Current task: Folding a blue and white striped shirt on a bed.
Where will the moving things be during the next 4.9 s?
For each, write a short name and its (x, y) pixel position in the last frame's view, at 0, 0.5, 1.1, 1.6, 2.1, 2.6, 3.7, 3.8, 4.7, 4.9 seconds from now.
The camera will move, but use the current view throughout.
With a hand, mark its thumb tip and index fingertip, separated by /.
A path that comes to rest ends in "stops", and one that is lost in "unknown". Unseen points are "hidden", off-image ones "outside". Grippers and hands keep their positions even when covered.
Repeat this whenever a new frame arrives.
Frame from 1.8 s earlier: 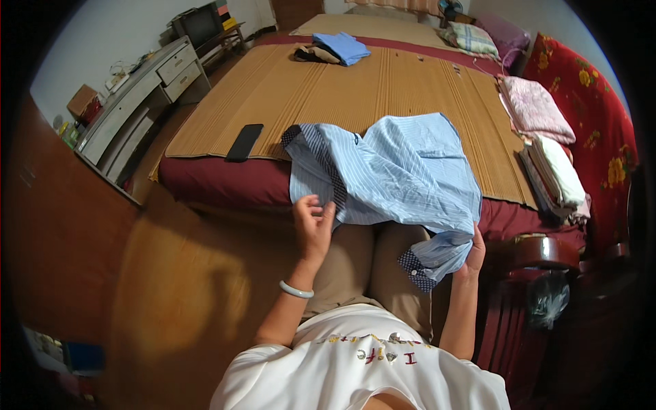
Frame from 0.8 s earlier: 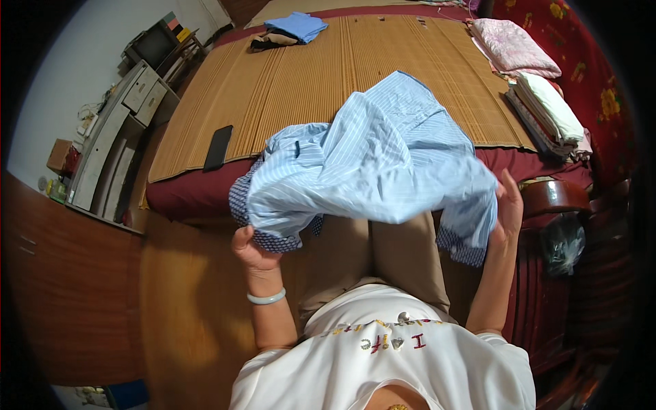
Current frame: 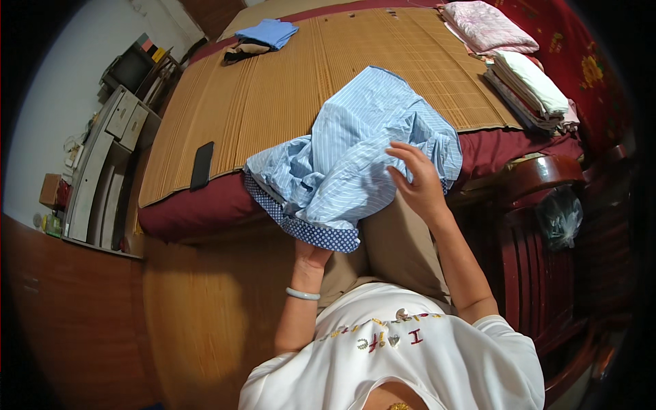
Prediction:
blue and white striped shirt: (354, 159) (352, 168) (353, 170) (350, 171) (344, 216) (312, 200) (355, 205) (351, 217) (340, 227) (335, 226)
left hand: (303, 206)/(325, 192) (344, 219)/(338, 199) (319, 221)/(343, 205) (299, 220)/(328, 204) (276, 221)/(297, 198) (311, 198)/(338, 179) (310, 191)/(335, 167) (313, 204)/(337, 181) (323, 230)/(342, 205) (319, 230)/(337, 205)
right hand: (393, 170)/(393, 150) (375, 193)/(370, 186) (383, 204)/(380, 192) (372, 228)/(373, 218) (367, 349)/(367, 343) (358, 358)/(354, 355) (352, 360)/(345, 353) (351, 359)/(342, 350) (379, 296)/(375, 288) (391, 286)/(390, 279)

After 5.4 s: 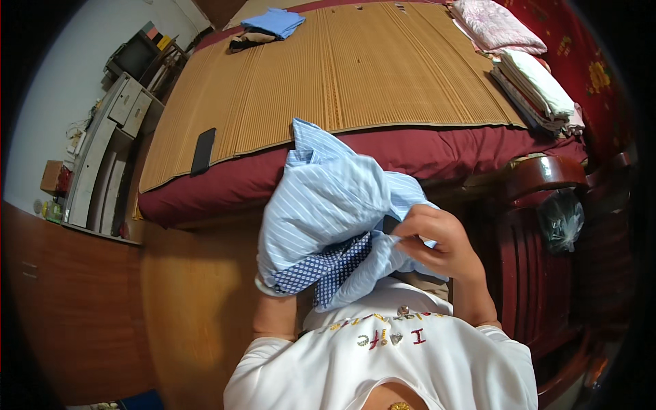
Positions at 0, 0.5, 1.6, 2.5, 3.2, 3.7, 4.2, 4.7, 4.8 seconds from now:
blue and white striped shirt: (333, 215) (318, 216) (337, 214) (330, 213) (337, 217) (354, 209) (359, 197) (328, 72) (296, 55)
left hand: (324, 215)/(340, 191) (305, 212)/(318, 185) (335, 218)/(345, 193) (329, 224)/(336, 200) (330, 228)/(336, 204) (307, 235)/(310, 211) (326, 257)/(311, 214) (150, 19)/outside unknown
right hand: (402, 249)/(403, 240) (393, 326)/(387, 321) (385, 235)/(390, 221) (382, 241)/(391, 232) (372, 232)/(373, 214) (406, 202)/(419, 194) (399, 173)/(413, 171) outside outside

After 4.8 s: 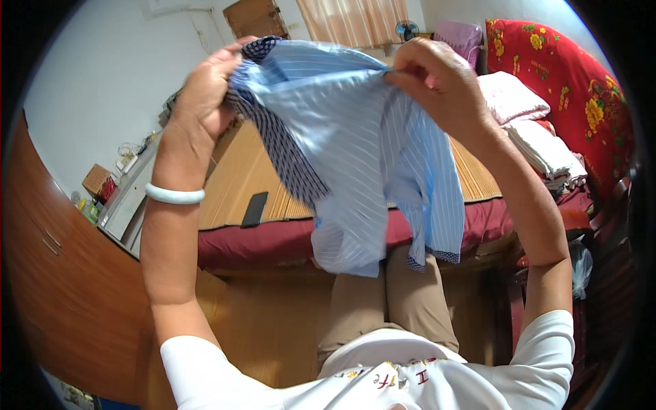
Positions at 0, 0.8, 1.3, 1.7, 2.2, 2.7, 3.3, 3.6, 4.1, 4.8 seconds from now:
blue and white striped shirt: (354, 149) (362, 158) (375, 215) (339, 264) (348, 305) (347, 301) (349, 307) (349, 306) (352, 304) (356, 301)
left hand: (239, 55)/(257, 43) (262, 44)/(258, 44) (347, 142)/(343, 136) (243, 246)/(241, 238) (251, 322)/(245, 327) (258, 321)/(258, 314) (259, 305)/(256, 299) (255, 299)/(254, 294) unknown
right hand: (396, 74)/(408, 65) (375, 75)/(385, 69) (352, 135)/(354, 118) (442, 258)/(438, 248) (433, 287)/(435, 285) (465, 221)/(460, 221) (467, 218)/(460, 209) (506, 286)/(480, 291) (501, 302)/(496, 316) (509, 305)/(503, 327)

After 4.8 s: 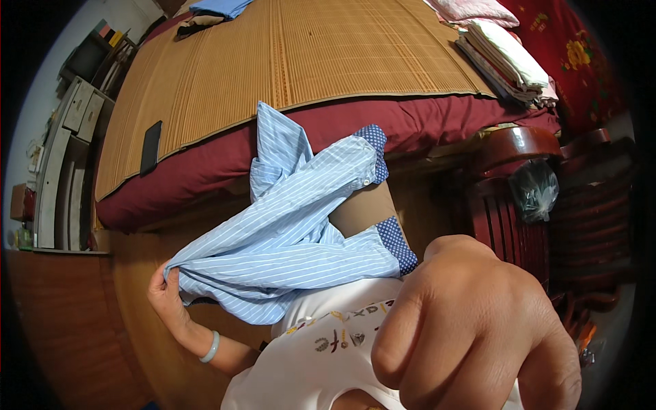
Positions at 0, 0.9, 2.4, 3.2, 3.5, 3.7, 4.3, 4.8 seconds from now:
blue and white striped shirt: (287, 234) (284, 237) (282, 230) (275, 221) (270, 223) (245, 210) (252, 141) (209, 191)
left hand: (174, 269)/(171, 261) (169, 268)/(167, 262) (175, 273)/(173, 266) (181, 274)/(177, 268) (181, 273)/(178, 267) (159, 261)/(157, 260) (165, 226)/(162, 225) (118, 61)/(121, 18)
right hand: (534, 398)/outside (405, 266)/(404, 251) (399, 190)/(402, 179) (362, 110)/(356, 107) (330, 108)/(332, 114) (358, 44)/(355, 50) outside unknown

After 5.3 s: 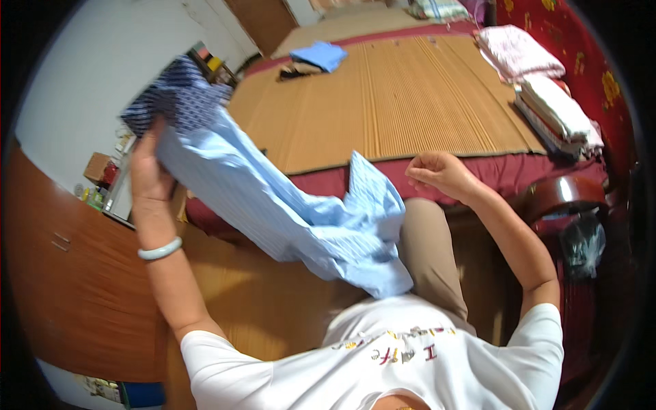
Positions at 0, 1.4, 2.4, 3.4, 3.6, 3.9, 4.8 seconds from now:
blue and white striped shirt: (292, 215) (301, 183) (376, 219) (355, 161) (382, 206) (377, 246) (362, 232)
left hand: (155, 118)/(166, 108) (59, 145)/(66, 137) (111, 234)/(117, 223) (82, 223)/(88, 218) (132, 269)/(139, 259) (155, 263)/(163, 245) (158, 223)/(169, 212)
right hand: (409, 170)/(409, 175) (437, 75)/(425, 72) (541, 257)/(532, 236) unknown

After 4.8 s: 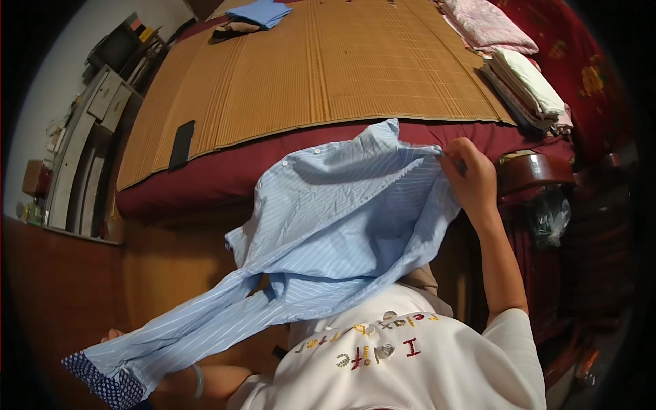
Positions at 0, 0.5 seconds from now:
left hand: (62, 271)/(77, 241) (41, 249)/(53, 229)
right hand: (438, 162)/(445, 158) (482, 127)/(481, 131)

